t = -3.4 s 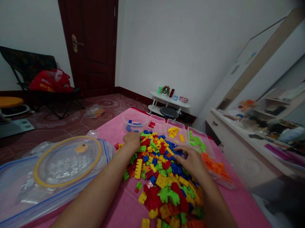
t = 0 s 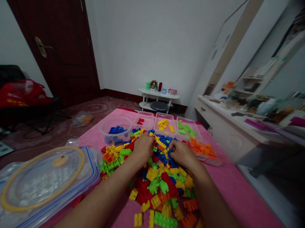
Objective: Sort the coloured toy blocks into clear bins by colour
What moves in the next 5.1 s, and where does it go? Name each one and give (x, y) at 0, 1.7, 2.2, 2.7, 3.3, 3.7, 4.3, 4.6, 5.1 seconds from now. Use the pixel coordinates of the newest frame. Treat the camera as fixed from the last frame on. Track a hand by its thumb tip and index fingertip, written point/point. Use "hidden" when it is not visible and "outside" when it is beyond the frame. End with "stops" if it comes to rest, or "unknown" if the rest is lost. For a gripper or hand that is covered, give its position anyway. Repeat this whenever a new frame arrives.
handful of blue blocks: (168, 152) (174, 146) (158, 145) (156, 142) hidden hidden hidden hidden hidden
handful of red blocks: hidden hidden hidden hidden hidden hidden (157, 148) (155, 153) (148, 116)
left hand: (151, 145)/(155, 143) (160, 155)/(162, 156) (158, 135)/(164, 142) (157, 134)/(159, 135) (137, 135)/(137, 132) (139, 139)/(140, 136) (158, 138)/(157, 139) (164, 140)/(164, 146) (157, 117)/(153, 117)
right hand: (174, 154)/(170, 149) (172, 148)/(171, 145) (159, 145)/(158, 140) (165, 141)/(159, 137) (162, 148)/(155, 141) (158, 159)/(152, 155) (162, 147)/(162, 142) (158, 147)/(155, 137) (174, 135)/(173, 130)

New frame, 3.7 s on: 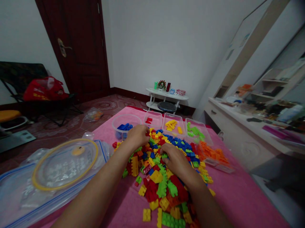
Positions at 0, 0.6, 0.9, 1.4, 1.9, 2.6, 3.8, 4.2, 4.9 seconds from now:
pile of mixed toy blocks: (160, 170) (160, 170) (160, 170) (160, 170) (160, 170) (160, 170) (162, 163) (159, 167) (161, 164)
handful of red blocks: hidden (166, 147) (164, 152) (158, 115) (157, 121) stops
left hand: (148, 137)/(149, 134) (169, 138)/(167, 138) (176, 140)/(174, 146) (167, 117)/(163, 117) (164, 146)/(165, 146) (163, 154)/(167, 144) (209, 210)/(214, 193) outside/(209, 217) (157, 144)/(159, 132)
right hand: (167, 158)/(161, 154) (171, 147)/(171, 142) (169, 147)/(165, 137) (186, 136)/(184, 131) (175, 148)/(169, 143) (171, 155)/(166, 143) (204, 138)/(203, 137) (204, 138)/(201, 137) (178, 153)/(174, 149)

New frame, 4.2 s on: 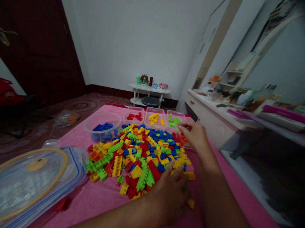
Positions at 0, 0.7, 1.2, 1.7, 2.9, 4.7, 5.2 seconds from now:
long orange block: hidden (136, 160) (136, 160) (142, 135) (148, 134) hidden hidden
handful of yellow blocks: hidden hidden hidden hidden hidden (150, 137) (157, 120)
left hand: (189, 206)/(187, 194) (138, 139)/(139, 127) (139, 167)/(138, 159) (138, 138)/(141, 133) (151, 140)/(150, 137) (153, 134)/(149, 130) (138, 125)/(140, 123)
right hand: (180, 127)/(178, 126) (158, 145)/(155, 141) (162, 162)/(161, 156) (159, 144)/(157, 140) (188, 129)/(193, 123) (144, 141)/(145, 135) (154, 122)/(156, 118)

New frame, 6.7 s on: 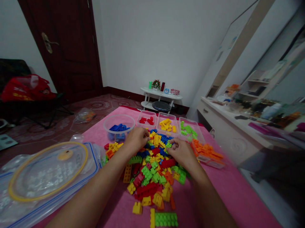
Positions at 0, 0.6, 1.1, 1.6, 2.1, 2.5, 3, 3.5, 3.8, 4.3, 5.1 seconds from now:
small green block: (169, 146) (189, 127) hidden hidden hidden hidden hidden hidden hidden hidden hidden
cluster of yellow blocks: hidden hidden hidden hidden hidden hidden (162, 145) (167, 142) (172, 142) (186, 130) hidden
left hand: (148, 140)/(149, 138) (147, 146)/(148, 141) (148, 146)/(148, 141) (148, 146)/(148, 141) (148, 146)/(148, 141) (145, 147)/(148, 141) (153, 136)/(155, 132) (160, 138)/(161, 138) (160, 145)/(161, 141) (154, 145)/(158, 142) (148, 147)/(150, 142)
right hand: (169, 149)/(168, 145) (190, 130)/(190, 125) (205, 167)/(204, 166) (177, 168)/(178, 152) (204, 220)/(196, 199) (170, 163)/(163, 156) (163, 148)/(165, 150) (169, 142)/(168, 142) (173, 141)/(174, 145) (186, 128)/(185, 127) (165, 156)/(155, 148)

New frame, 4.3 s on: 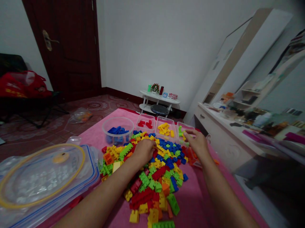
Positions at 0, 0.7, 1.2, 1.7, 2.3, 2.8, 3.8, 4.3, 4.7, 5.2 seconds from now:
pile of mixed toy blocks: (152, 170) (152, 170) (152, 170) (152, 170) (152, 170) (140, 170) hidden (160, 171) (157, 172) (153, 173)
long red block: (159, 172) (159, 172) (159, 172) (162, 165) (159, 144) hidden hidden hidden hidden hidden
left hand: (153, 150)/(156, 147) (146, 152)/(149, 146) (138, 153)/(142, 152) (137, 149)/(143, 149) (139, 123)/(141, 122) (145, 123)/(150, 121) (162, 136)/(171, 136) (162, 135)/(170, 134) (148, 128)/(153, 126) (149, 149)/(157, 146)
right hand: (185, 133)/(183, 132) (163, 161)/(154, 153) (160, 156)/(157, 151) (163, 170)/(162, 168) (155, 146)/(156, 147) (120, 146)/(118, 135) unknown

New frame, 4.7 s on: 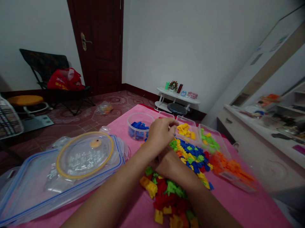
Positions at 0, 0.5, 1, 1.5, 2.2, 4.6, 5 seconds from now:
pile of mixed toy blocks: (180, 173) (174, 172) stops
handful of green blocks: hidden hidden (239, 157) (237, 167) (228, 157) hidden (211, 140)
left hand: (175, 128)/(179, 125) (171, 149)/(179, 147) (171, 145)/(172, 146) (173, 165)/(174, 159) (186, 148)/(185, 138) (178, 147)/(179, 148) (178, 147)/(178, 148)

